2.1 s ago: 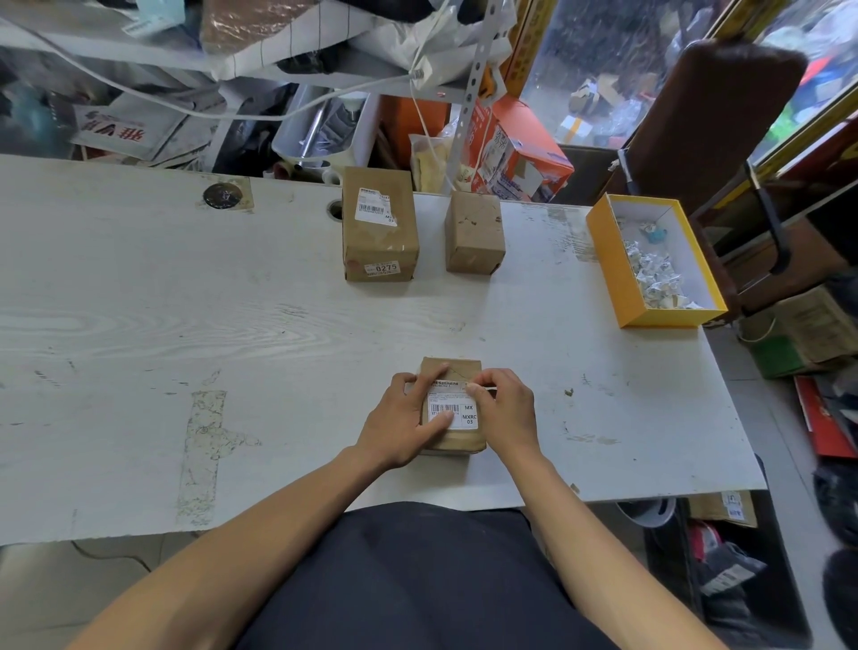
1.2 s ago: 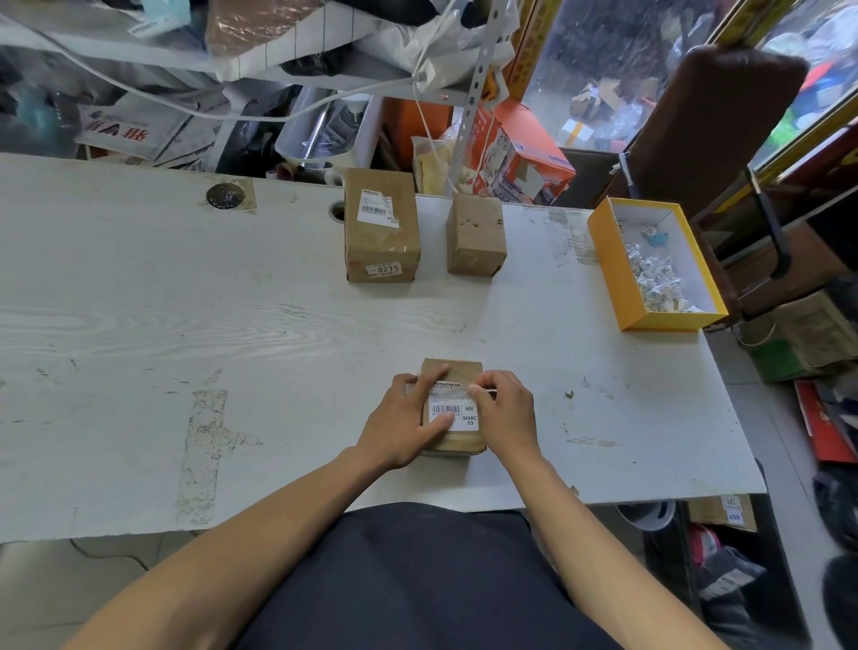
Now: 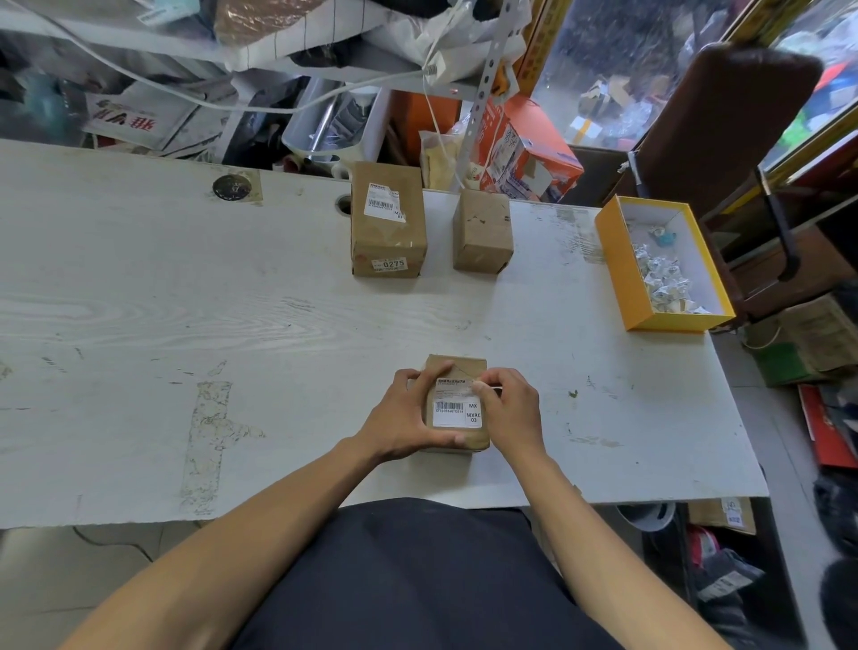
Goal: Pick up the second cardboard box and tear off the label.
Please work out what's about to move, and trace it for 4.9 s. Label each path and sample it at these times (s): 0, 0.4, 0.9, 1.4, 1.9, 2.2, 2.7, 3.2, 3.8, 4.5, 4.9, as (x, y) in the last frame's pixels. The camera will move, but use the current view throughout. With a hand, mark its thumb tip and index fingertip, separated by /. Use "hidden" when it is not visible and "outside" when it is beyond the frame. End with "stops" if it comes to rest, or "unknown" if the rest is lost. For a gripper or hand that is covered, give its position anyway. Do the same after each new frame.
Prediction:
white barcode shipping label: (457, 403) (458, 404) (458, 403) (458, 403) (458, 402) (459, 403) (463, 401) (464, 400) (462, 398) (491, 332) (496, 322)
right hand: (478, 383)/(477, 387) (479, 383)/(477, 387) (479, 383)/(478, 388) (478, 382)/(477, 387) (479, 382)/(477, 386) (480, 383)/(477, 387) (481, 382)/(479, 387) (480, 381)/(478, 385) (480, 379)/(479, 384) (516, 346)/(513, 343) (455, 434)/(499, 343)

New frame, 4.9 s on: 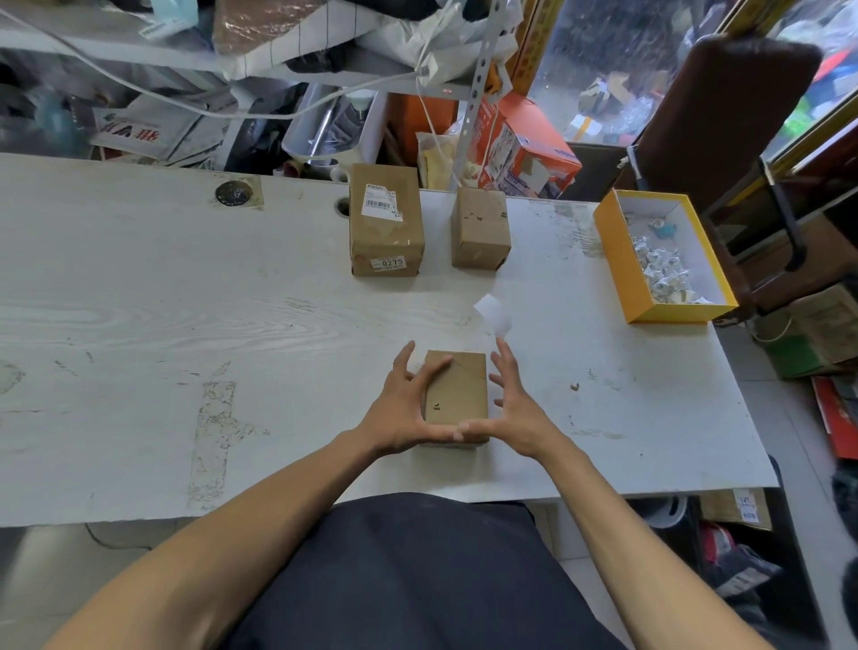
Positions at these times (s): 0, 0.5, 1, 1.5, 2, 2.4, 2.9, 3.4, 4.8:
white barcode shipping label: (492, 315) (469, 340) (470, 336) (474, 333) (466, 338) (483, 383) (495, 408) (508, 409) (514, 377)
left hand: (464, 437)/(452, 358) (471, 374)/(446, 364) (454, 420)/(438, 369) (445, 350)/(427, 351) (445, 334)/(441, 342) (472, 374)/(488, 360) (474, 405)/(474, 422) (496, 416)/(497, 423) (504, 371)/(508, 377)
right hand: (454, 426)/(497, 336) (465, 358)/(484, 326) (457, 412)/(484, 333) (482, 342)/(489, 328) (492, 341)/(494, 346) (495, 401)/(490, 398) (508, 425)/(509, 415) (514, 409)/(524, 422) (510, 381)/(529, 395)

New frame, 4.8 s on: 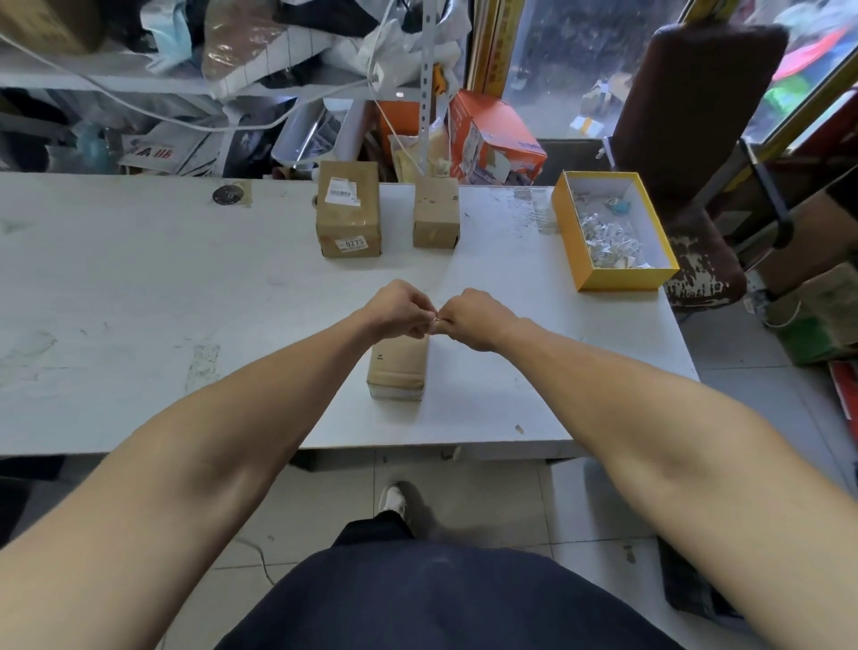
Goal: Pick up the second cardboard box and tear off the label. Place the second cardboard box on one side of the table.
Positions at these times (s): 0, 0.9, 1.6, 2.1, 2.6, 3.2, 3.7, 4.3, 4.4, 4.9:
small brown cardboard box: (398, 365) hidden hidden hidden hidden (399, 353) (406, 344) (495, 219) (500, 206) (495, 209)
left hand: (429, 318)/(433, 324) (587, 212)/(579, 222) (614, 169)/(624, 173) (614, 173)/(624, 177) (594, 222)/(581, 200) (397, 374)/(374, 311) (380, 383)/(390, 326) (481, 231)/(490, 192) (489, 216)/(496, 178) (487, 217)/(488, 189)
right hand: (429, 323)/(448, 336) (624, 226)/(622, 232) (657, 178)/(645, 186) (652, 176)/(645, 185) (632, 195)/(623, 202) (430, 334)/(439, 299) (417, 378)/(411, 323) (507, 240)/(510, 191) (509, 227)/(512, 179) (505, 221)/(507, 185)

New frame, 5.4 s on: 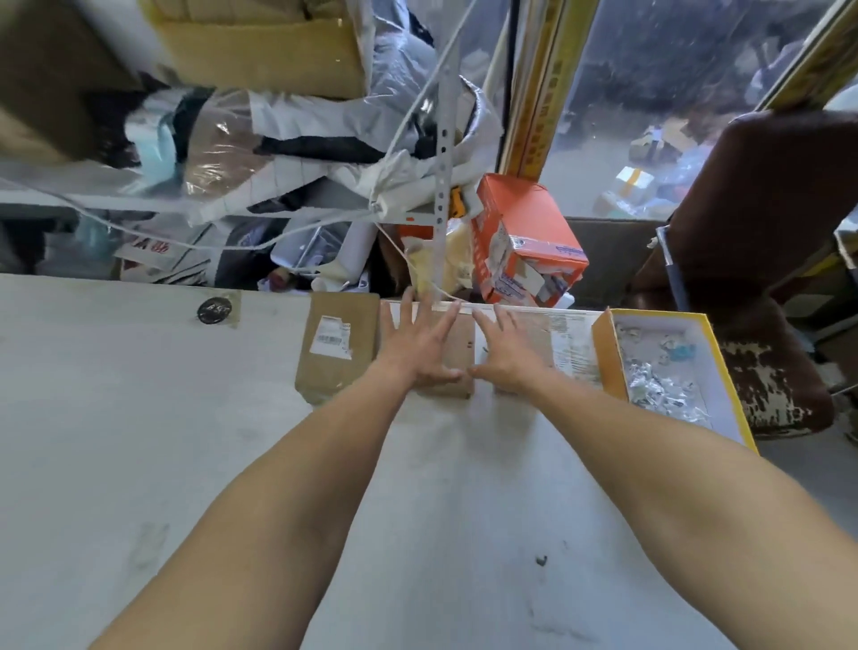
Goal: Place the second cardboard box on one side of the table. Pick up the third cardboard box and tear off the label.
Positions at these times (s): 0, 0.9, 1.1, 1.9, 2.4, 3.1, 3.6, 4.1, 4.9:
larger brown cardboard box with labels: (337, 346) (336, 375) (330, 412) (343, 586) (370, 569) (394, 552) (413, 539) stops
left hand: (466, 371)/(456, 296) (307, 427)/(306, 352) (300, 475)/(297, 394) outside/(311, 594) outside/(345, 571) outside/(373, 563) (388, 645)/(388, 546) stops
right hand: (464, 367)/(477, 304) (326, 428)/(340, 360) (319, 475)/(332, 401) (336, 625)/(347, 605) (374, 590)/(369, 560) (406, 568)/(392, 541) (415, 543)/(412, 531) stops

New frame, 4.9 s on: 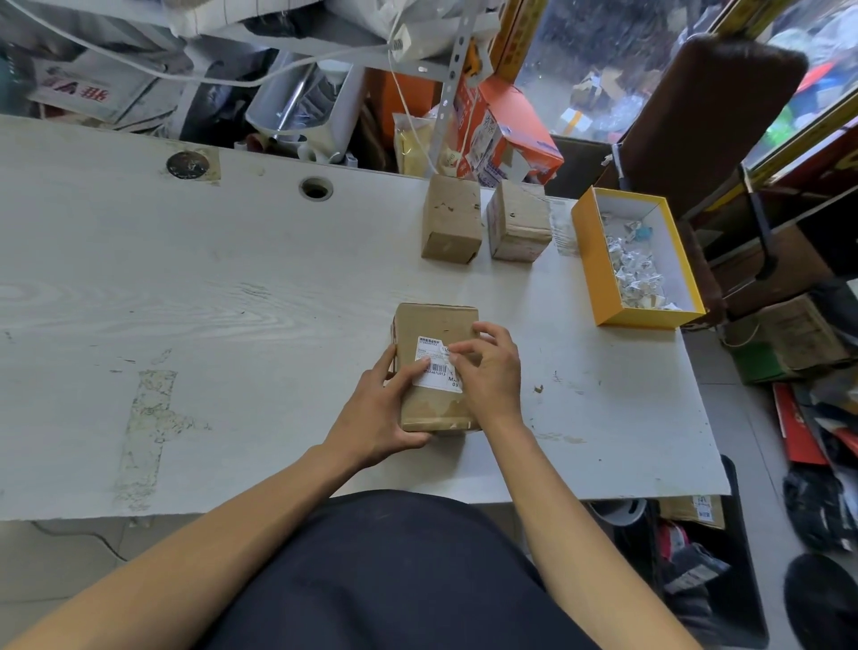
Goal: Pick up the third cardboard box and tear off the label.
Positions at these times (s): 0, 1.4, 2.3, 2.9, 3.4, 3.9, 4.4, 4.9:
left hand: (430, 439)/(429, 359) (437, 440)/(430, 358) (443, 430)/(415, 333) stops
right hand: (453, 353)/(448, 349) (471, 339)/(464, 346) (449, 349)/(450, 349) stops

